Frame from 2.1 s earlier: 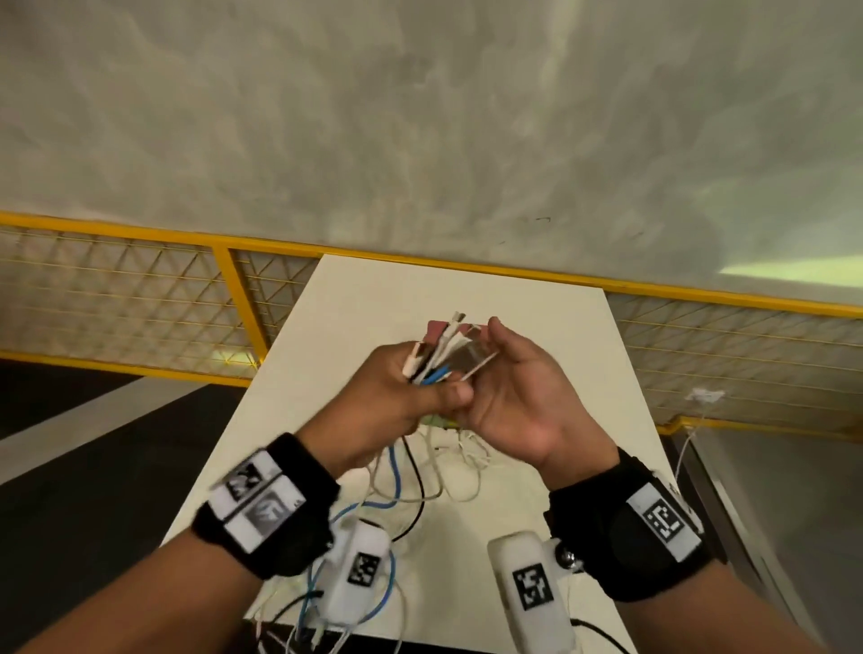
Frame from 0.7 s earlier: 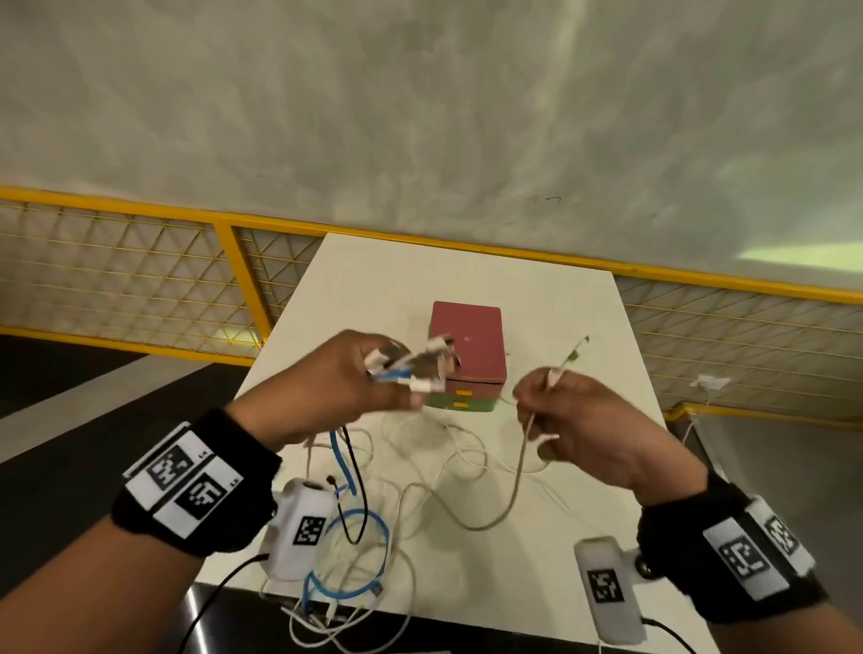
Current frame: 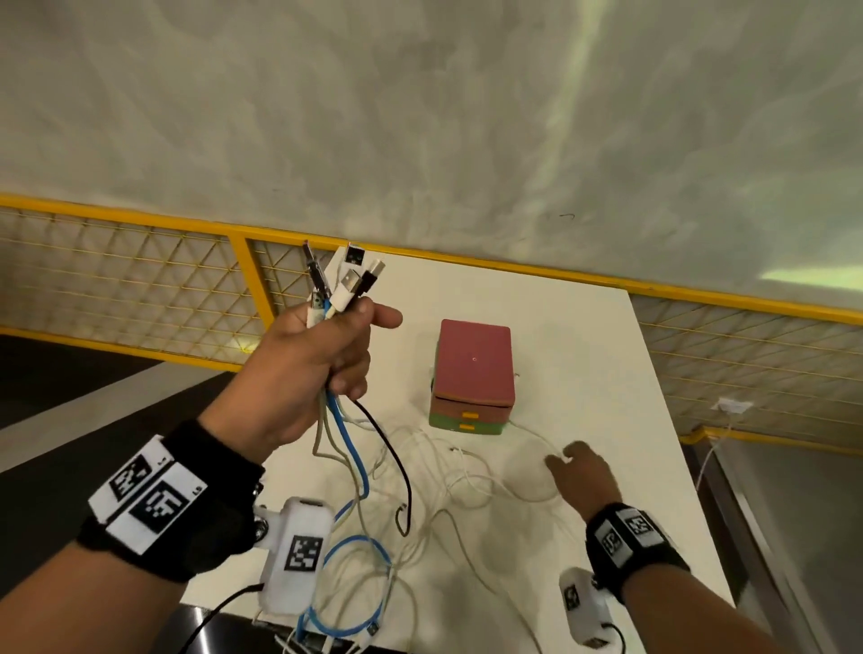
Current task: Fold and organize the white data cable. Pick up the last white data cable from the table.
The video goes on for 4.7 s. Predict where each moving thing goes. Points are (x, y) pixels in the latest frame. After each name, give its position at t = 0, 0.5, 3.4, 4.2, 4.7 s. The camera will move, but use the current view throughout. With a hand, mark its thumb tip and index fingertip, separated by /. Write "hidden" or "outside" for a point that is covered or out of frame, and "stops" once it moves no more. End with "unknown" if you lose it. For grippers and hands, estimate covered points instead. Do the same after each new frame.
bundle of white, blue and black data cables: (333, 364) (362, 373) hidden (439, 440) (440, 484)
single white data cable: (533, 496) (557, 483) hidden (496, 456) (525, 512)
left hand: (363, 303)/(394, 321) (390, 320)/(419, 345) unknown

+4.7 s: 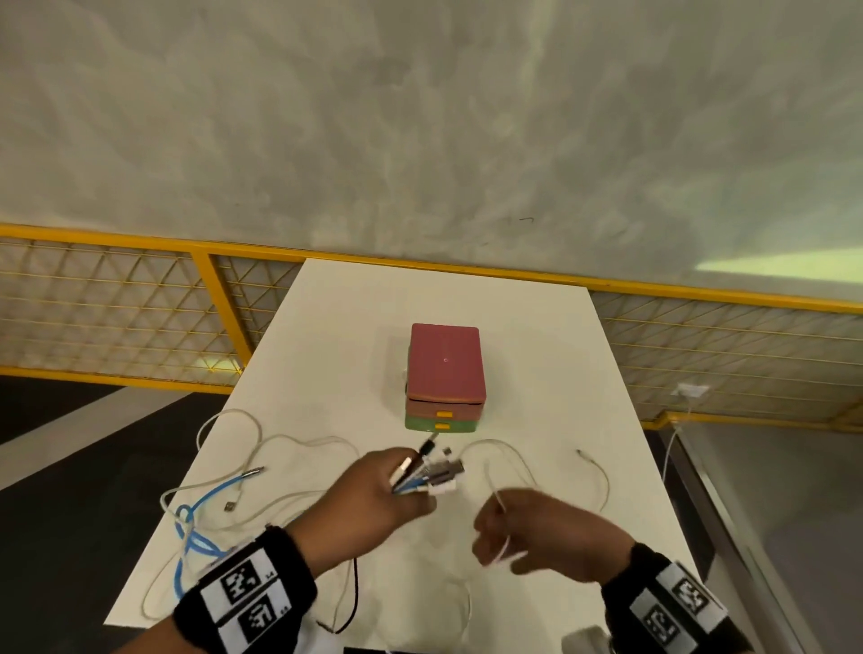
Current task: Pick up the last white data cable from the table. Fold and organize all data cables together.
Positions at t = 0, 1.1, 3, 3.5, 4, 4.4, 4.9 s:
bundle of white, blue and black data cables: (415, 479) (406, 421) (347, 248) (361, 281) (374, 311) (384, 333) (384, 340)
single white data cable: (499, 499) (479, 431) hidden hidden hidden hidden hidden
left hand: (438, 504)/(423, 494) (430, 387)/(447, 396) outside/(397, 41) unknown
right hand: (489, 523)/(479, 527) (495, 391)/(485, 387) (411, 389)/(415, 261) unknown

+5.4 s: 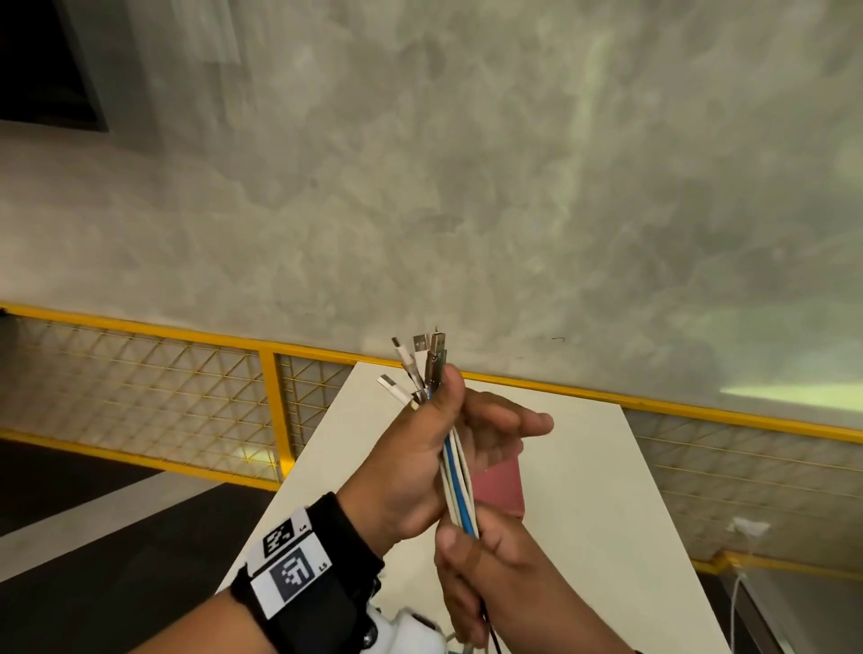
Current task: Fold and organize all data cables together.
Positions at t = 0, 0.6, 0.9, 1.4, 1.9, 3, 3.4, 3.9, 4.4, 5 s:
bundle of white, blue and black data cables: (456, 472) (447, 473) (440, 483) (481, 603) (446, 519) (453, 607) (438, 509) (425, 477) (437, 504) (448, 513)
left hand: (465, 368)/(515, 424) (460, 375)/(517, 428) (452, 376)/(511, 417) (519, 621)/outside (462, 453)/(503, 484) (507, 649)/outside (488, 535)/(493, 502) (450, 431)/(463, 402) (456, 433)/(506, 439) (471, 531)/(478, 523)
right hand: (437, 530)/(445, 561) (432, 543)/(445, 582) (422, 596)/(453, 621) (488, 576)/(484, 583) (468, 515)/(450, 507) (467, 604)/(464, 607) (460, 533)/(466, 537) (442, 576)/(449, 515) (428, 649)/(427, 653) (470, 522)/(468, 526)

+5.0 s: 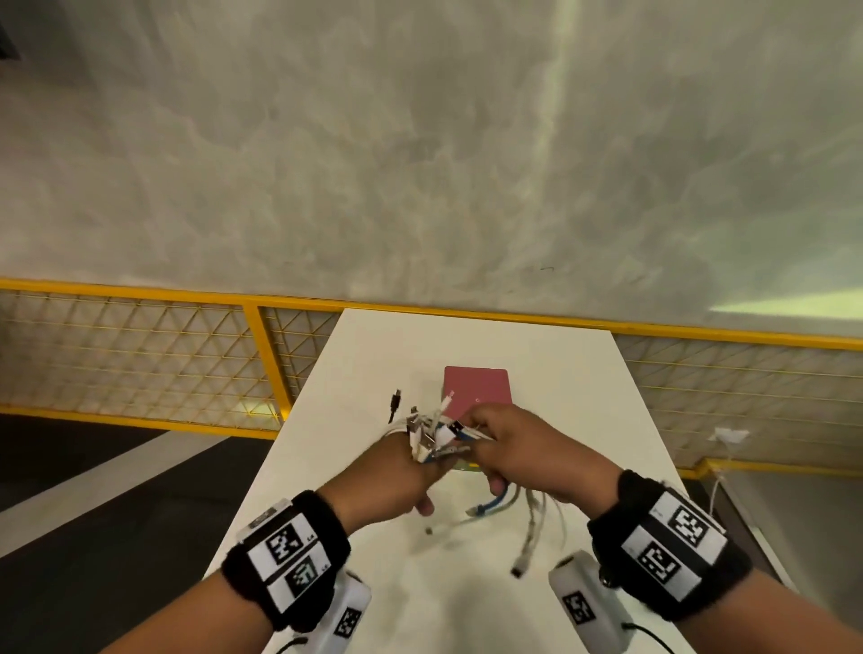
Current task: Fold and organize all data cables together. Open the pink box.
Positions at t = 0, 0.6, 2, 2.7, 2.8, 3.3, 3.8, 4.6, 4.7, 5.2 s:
bundle of white, blue and black data cables: (438, 438) (433, 395) (467, 467) (479, 436) (478, 424) (468, 464) (429, 502) (385, 481) (385, 481) (394, 479)
left hand: (462, 453)/(468, 445) (461, 378)/(464, 359) (463, 460)/(483, 446) (473, 415)/(485, 400) (476, 405)/(486, 394) (474, 445)/(481, 433) (437, 504)/(457, 496) (388, 477)/(403, 471) (390, 478)/(404, 472) (396, 477)/(412, 471)
right hand: (460, 445)/(459, 449) (468, 446)/(444, 420) (477, 424)/(465, 412) (481, 400)/(470, 392) (482, 392)/(473, 380) (478, 428)/(464, 414) (440, 445)/(414, 473) (478, 447)/(470, 454) stops

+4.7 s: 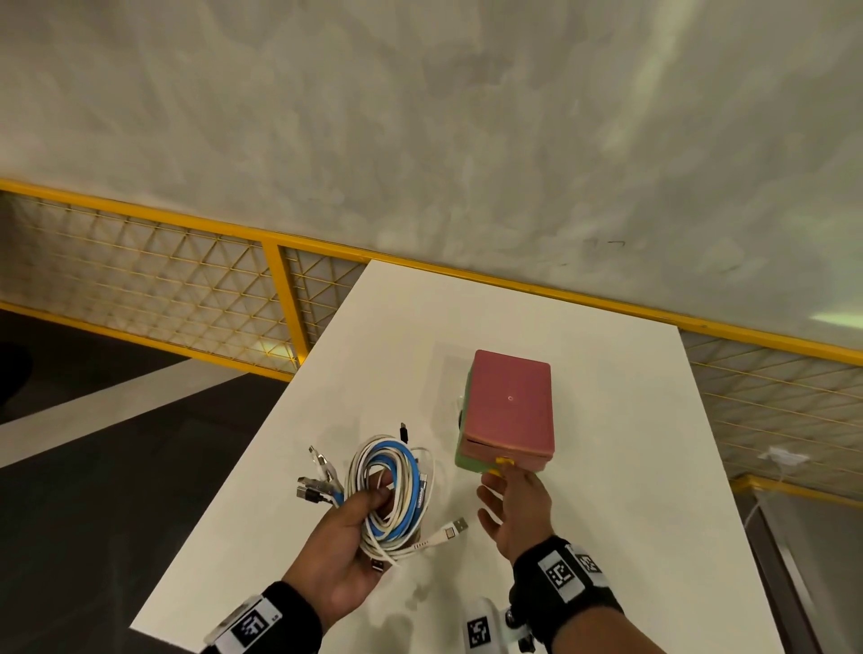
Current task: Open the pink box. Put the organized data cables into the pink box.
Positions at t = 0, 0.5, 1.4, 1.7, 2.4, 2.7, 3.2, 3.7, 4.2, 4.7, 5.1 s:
bundle of white, blue and black data cables: (386, 494) (397, 495) (429, 488) (480, 474) (511, 498) (519, 502) (514, 504) (503, 493) stops
pink box drawer: (504, 454) (505, 458) (519, 497) stops
left hand: (391, 493)/(410, 484) (399, 494)/(420, 485) (430, 486)/(448, 478) (476, 470)/(490, 459) (518, 480)/(496, 475) (504, 462)/(503, 448) (482, 468)/(476, 461) (484, 464)/(489, 462) (477, 457)/(485, 458) (484, 447)/(454, 442) (481, 440)/(458, 446)
right hand: (503, 465)/(493, 468) (501, 465)/(500, 464) (501, 534)/(479, 568) (576, 499)/(495, 503) (533, 502)/(514, 492) (535, 507)/(519, 503) (536, 497)/(520, 505) (528, 476)/(521, 476) (528, 473)/(518, 476) (534, 474)/(542, 461) (530, 466)/(544, 463)

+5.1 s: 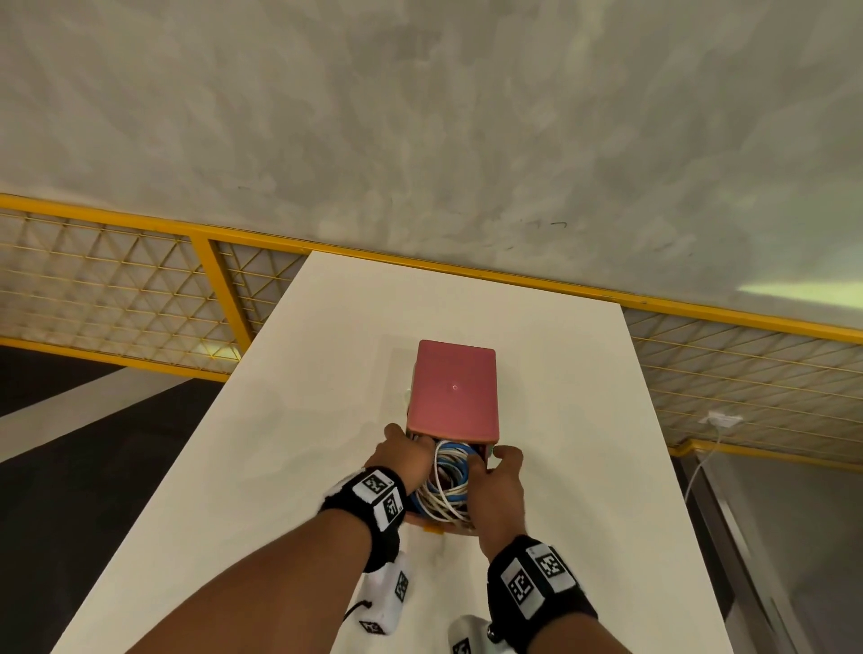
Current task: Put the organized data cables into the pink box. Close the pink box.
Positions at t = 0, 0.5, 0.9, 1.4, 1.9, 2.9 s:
bundle of white, blue and black data cables: (445, 481) (446, 479) (445, 481) (445, 477) (445, 478) (450, 456)
pink box drawer: (444, 490) (444, 490) (444, 490) (444, 490) (442, 491) (451, 463)
left hand: (426, 434)/(404, 442) (447, 485)/(425, 459) (406, 479)/(399, 489) (415, 517)/(413, 510) (417, 514)/(407, 499) (442, 457)/(388, 421)
right hand: (475, 456)/(489, 452) (496, 446)/(503, 460) (488, 534)/(487, 514) (476, 517)/(473, 517) (459, 507)/(471, 513) (473, 453)/(504, 432)

